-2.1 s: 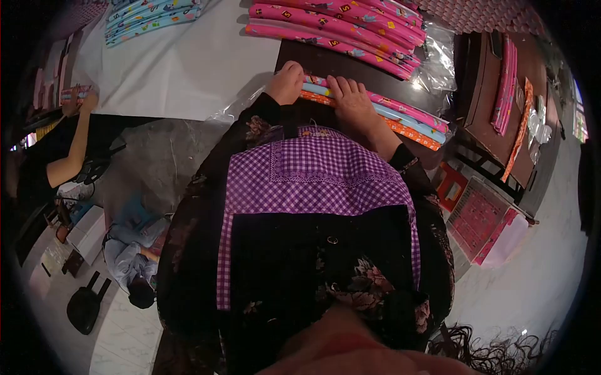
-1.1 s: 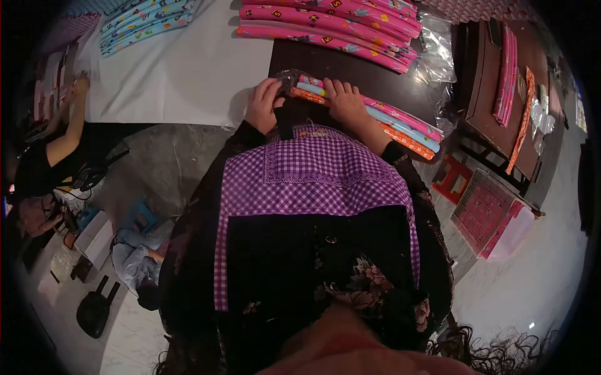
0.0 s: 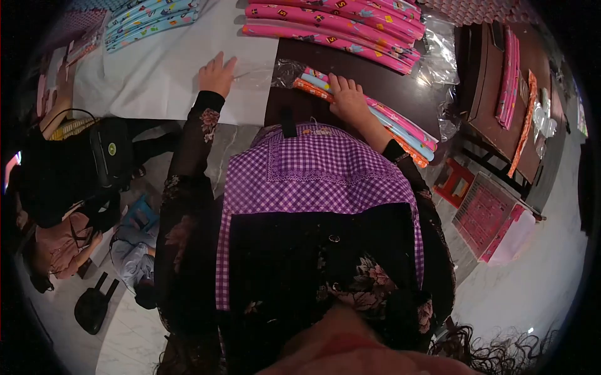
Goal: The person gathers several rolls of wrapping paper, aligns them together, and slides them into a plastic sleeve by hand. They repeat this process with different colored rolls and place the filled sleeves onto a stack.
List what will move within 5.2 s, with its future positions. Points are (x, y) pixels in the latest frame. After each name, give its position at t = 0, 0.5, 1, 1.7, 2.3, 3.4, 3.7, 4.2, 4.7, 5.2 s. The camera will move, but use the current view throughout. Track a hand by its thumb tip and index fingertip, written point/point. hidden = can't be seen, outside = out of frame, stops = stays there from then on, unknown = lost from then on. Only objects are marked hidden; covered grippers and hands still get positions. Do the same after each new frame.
bundle of pink, blue and orange wrapping paper rolls: (372, 108) (372, 106) (372, 103) (372, 104) (377, 104) (387, 110) (392, 113) (385, 112) stops
clear plastic sleeve: (233, 79) (226, 65) (222, 58) (224, 71) (229, 74) (256, 90) (270, 99) (266, 98) (266, 98) (251, 89)
left hand: (229, 75)/(234, 57) (246, 45)/(266, 36) (287, 72)/(282, 74) (317, 78)/(324, 84) (313, 99)/(318, 67) (333, 111)/(338, 81) (353, 117)/(364, 86) (357, 120)/(370, 89) (352, 128)/(367, 86) (322, 108)/(330, 83)

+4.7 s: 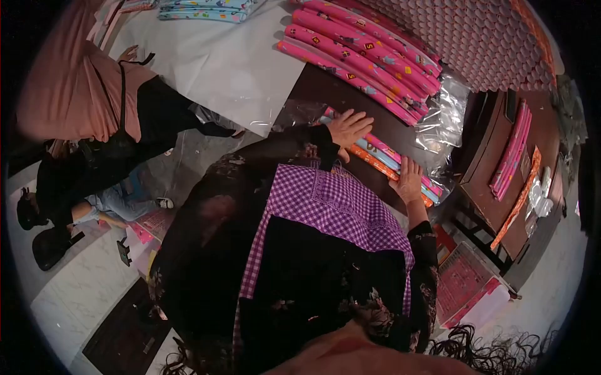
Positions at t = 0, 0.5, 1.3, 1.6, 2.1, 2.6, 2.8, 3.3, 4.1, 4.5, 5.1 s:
bundle of pink, blue and orange wrapping paper rolls: (379, 155) (377, 154) (365, 145) (356, 141) (353, 139) (349, 138) (348, 136) (343, 133) (330, 125) (320, 124) (327, 124)
clear plastic sleeve: (277, 111) (266, 99) (273, 104) (267, 99) (268, 87) (277, 96) (278, 95) (280, 97) (280, 98) (275, 95) (291, 104)
left hand: (345, 161)/(370, 126) (323, 137)/(337, 115) (334, 136)/(343, 125) (333, 139)/(346, 126) (334, 139)/(352, 119) (314, 135)/(327, 104) (319, 139)/(332, 107) (326, 142)/(336, 110) (329, 144)/(339, 111) (329, 145)/(341, 112) (335, 149)/(349, 116)
right hand: (392, 181)/(404, 155) (390, 181)/(405, 156) (374, 172)/(388, 146) (367, 164)/(378, 138) (362, 161)/(373, 136) (375, 175)/(390, 147) (382, 181)/(402, 156) (378, 176)/(396, 151) (367, 164)/(381, 138) (361, 162)/(375, 135) (383, 179)/(406, 159)

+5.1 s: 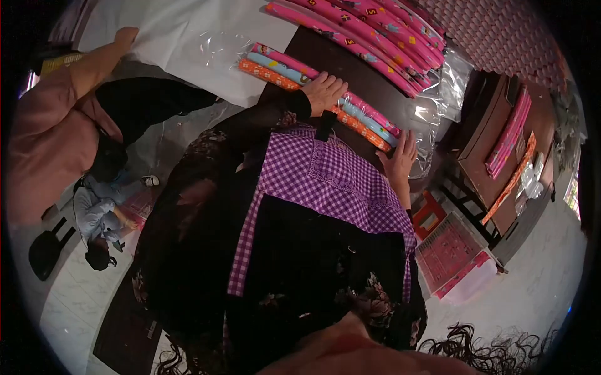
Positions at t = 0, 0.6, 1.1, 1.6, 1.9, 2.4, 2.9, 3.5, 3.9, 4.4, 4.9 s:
bundle of pink, blue and orange wrapping paper rolls: (322, 92) (320, 90) (311, 86) (295, 76) (296, 77) (312, 88) (297, 81) (275, 69) (276, 70) (291, 74) (294, 75)
clear plastic sleeve: (282, 70) (281, 70) (285, 72) (280, 69) (280, 69) (300, 81) (289, 76) (273, 68) (280, 70) (290, 74) (294, 75)
left hand: (330, 118)/(346, 84) (309, 104)/(323, 69) (318, 112)/(335, 77) (321, 112)/(337, 79) (309, 111)/(332, 76) (298, 103)/(312, 67) (307, 105)/(320, 70) (308, 106)/(322, 71) unknown
right hand: (381, 151)/(407, 132) (378, 144)/(397, 119) (369, 137)/(387, 113) (359, 130)/(376, 104) (360, 131)/(374, 106) (369, 142)/(386, 118) (360, 134)/(376, 107) (339, 120)/(355, 92) (344, 117)/(355, 92) (359, 130)/(375, 121) (366, 124)/(367, 119)

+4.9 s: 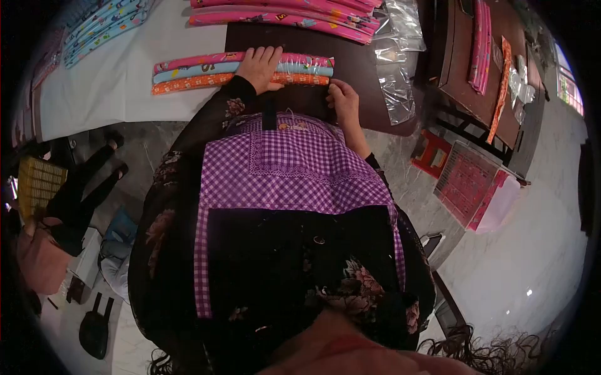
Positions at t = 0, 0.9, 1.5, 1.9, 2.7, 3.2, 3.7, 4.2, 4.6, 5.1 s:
right hand: (331, 86)/(331, 82) (331, 64)/(330, 60) (333, 63)/(331, 65) (333, 62)/(330, 65) (329, 60)/(330, 66) (330, 75)/(330, 78) (327, 71)/(328, 74) (330, 93)/(329, 89) (326, 85)/(325, 89) (325, 81)/(327, 88)

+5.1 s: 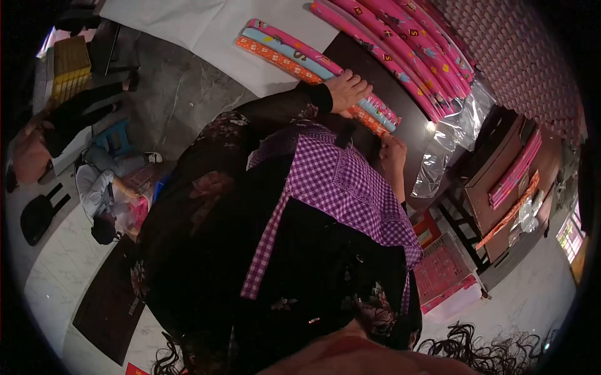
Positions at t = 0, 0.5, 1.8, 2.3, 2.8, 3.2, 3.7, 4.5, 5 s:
bundle of pink, blue and orange wrapping paper rolls: (324, 73) (324, 73) (330, 79) (330, 78) (330, 78) (331, 78) (328, 77) (328, 76) (334, 83)
clear plastic sleeve: (324, 73) (324, 73) (329, 79) (330, 79) (329, 77) (330, 78) (331, 80) (332, 80) (341, 88)
right hand: (387, 134)/(385, 139) (386, 131)/(389, 137) (385, 135)/(383, 141) (382, 132)/(388, 135) (386, 128)/(387, 130) (393, 135)/(392, 137) (409, 153)/(405, 156) (411, 146)/(406, 150) (424, 160)/(420, 163)

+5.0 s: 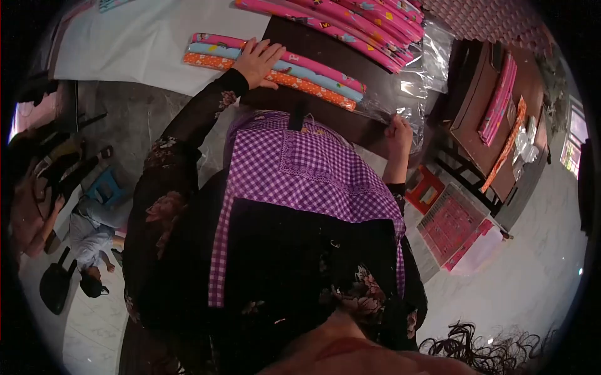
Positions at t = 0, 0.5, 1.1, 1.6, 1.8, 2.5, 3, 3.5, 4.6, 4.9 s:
right hand: (397, 114)/(394, 118) (391, 115)/(388, 111) (381, 113)/(372, 113) (369, 110)/(364, 107) (357, 107)/(357, 109) (354, 104)/(354, 111) (359, 97)/(360, 101) (358, 98)/(362, 107) (360, 85)/(365, 89) (361, 87)/(363, 90)

